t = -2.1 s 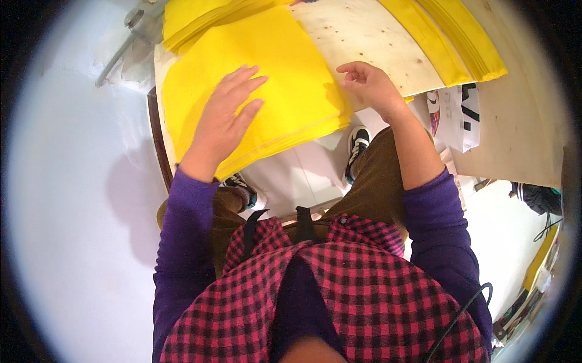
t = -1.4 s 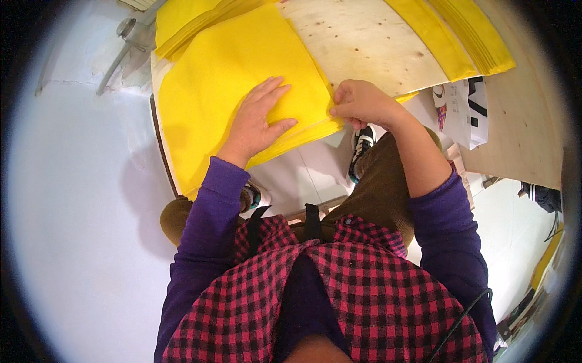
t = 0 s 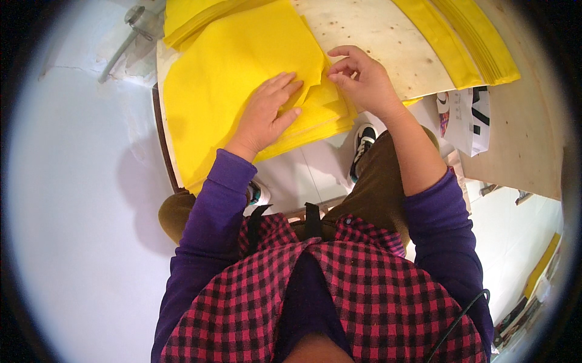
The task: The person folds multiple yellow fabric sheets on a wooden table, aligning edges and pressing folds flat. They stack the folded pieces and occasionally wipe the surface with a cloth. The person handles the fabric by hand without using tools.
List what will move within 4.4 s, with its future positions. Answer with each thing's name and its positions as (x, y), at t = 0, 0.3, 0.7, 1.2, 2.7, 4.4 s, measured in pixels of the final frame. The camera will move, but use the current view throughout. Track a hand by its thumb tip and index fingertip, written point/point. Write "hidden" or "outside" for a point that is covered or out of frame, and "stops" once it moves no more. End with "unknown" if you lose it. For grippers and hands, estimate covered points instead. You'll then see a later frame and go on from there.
bunch of yellow fabric sheets: (247, 78) (247, 80) (248, 79) (249, 78) (243, 82) (219, 89)
right hand: (332, 79)/(330, 57) (348, 96)/(349, 86) (347, 107)/(344, 92) (342, 102)/(343, 100) (326, 84)/(318, 77) (332, 61)/(329, 58)

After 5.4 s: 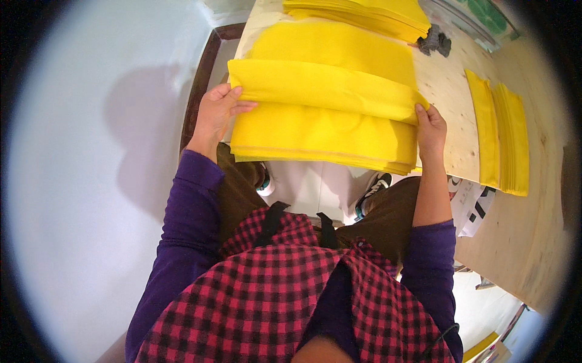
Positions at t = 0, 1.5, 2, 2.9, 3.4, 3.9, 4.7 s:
left hand: (240, 87)/(248, 87) (242, 95)/(249, 96) (240, 96)/(248, 97) (245, 94)/(252, 93) (252, 95)/(256, 89) (246, 84)/(253, 86) (246, 83)/(255, 84)
right hand: (417, 104)/(413, 102) (425, 47)/(437, 48) (436, 41)/(441, 45) (448, 57)/(448, 54) (344, 121)/(343, 90) (339, 176)/(340, 153) (326, 143)/(329, 113)

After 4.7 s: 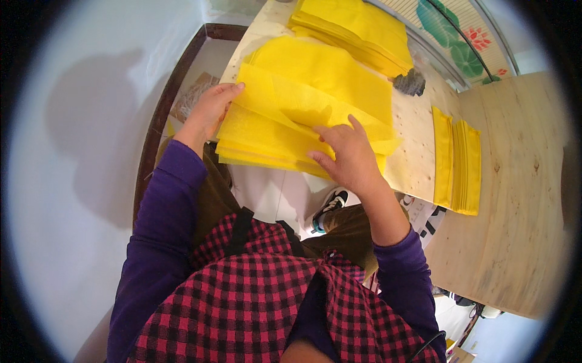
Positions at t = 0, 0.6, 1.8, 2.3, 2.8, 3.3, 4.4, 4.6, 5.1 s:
left hand: (242, 86)/(248, 89) (247, 95)/(251, 90) (241, 97)/(241, 89) (240, 88)/(245, 85) (240, 79)/(244, 84) (236, 82)/(238, 85) (244, 82)/(237, 82) stops
right hand: (312, 156)/(318, 130) (355, 154)/(361, 141) (382, 155)/(384, 148) (388, 126)/(388, 123) (387, 122)/(385, 122) (384, 119)/(391, 113) (388, 115)/(400, 107) (334, 113)/(350, 89) (322, 125)/(347, 108)

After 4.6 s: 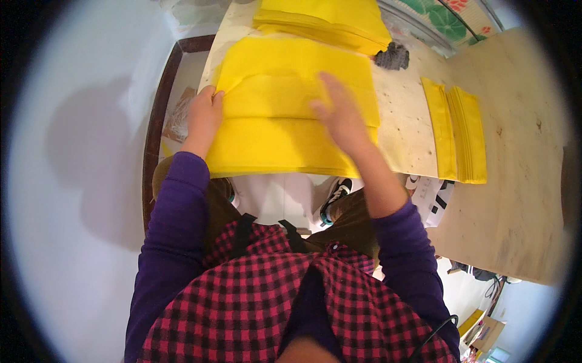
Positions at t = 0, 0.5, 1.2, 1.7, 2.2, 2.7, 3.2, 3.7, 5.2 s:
left hand: (220, 93)/(215, 94) (222, 93)/(216, 95) (280, 105)/(279, 86) (256, 106)/(242, 82) (254, 106)/(238, 83) (248, 102)/(235, 79) (219, 112)/(231, 113) (215, 90)/(222, 91) (228, 57)/(230, 54)
right hand: (313, 106)/(325, 78) (306, 120)/(330, 96) (339, 118)/(364, 105) unknown

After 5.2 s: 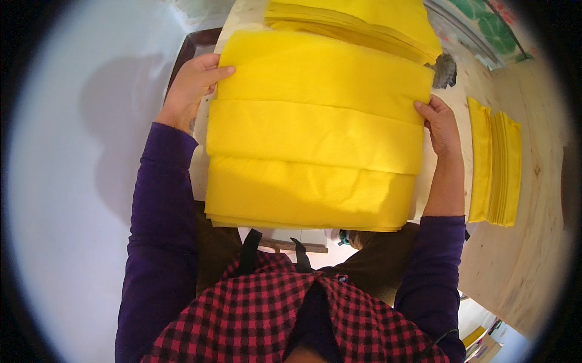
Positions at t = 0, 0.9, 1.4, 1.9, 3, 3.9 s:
bunch of yellow fabric sheets: (316, 98) (316, 100) (318, 100) (318, 105) (316, 120) (327, 121)
left hand: (232, 68)/(236, 62) (229, 68)/(231, 63) (231, 72)/(229, 73) (218, 82)/(228, 70) (202, 80)/(215, 73) (280, 121)/(283, 86)
right hand: (417, 102)/(414, 96) (413, 96)/(411, 92) (413, 101)/(411, 93) (412, 111)/(411, 105) (416, 126)/(416, 125) (423, 116)/(419, 107)

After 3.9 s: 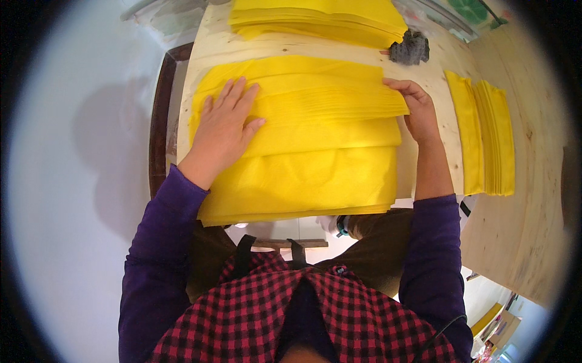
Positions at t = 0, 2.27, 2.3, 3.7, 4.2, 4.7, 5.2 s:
bunch of yellow fabric sheets: (300, 113) (290, 113) (290, 112) (296, 111) (289, 108) (285, 106) (291, 104)
left hand: (254, 120)/(252, 86) (254, 117)/(250, 85) (254, 116)/(249, 85) (254, 115)/(248, 85) (234, 114)/(213, 86) (335, 95)/(313, 63) (253, 106)/(223, 83)
right hand: (397, 94)/(392, 87) (390, 88)/(390, 85) (389, 89)/(390, 86) (344, 97)/(370, 76) unknown

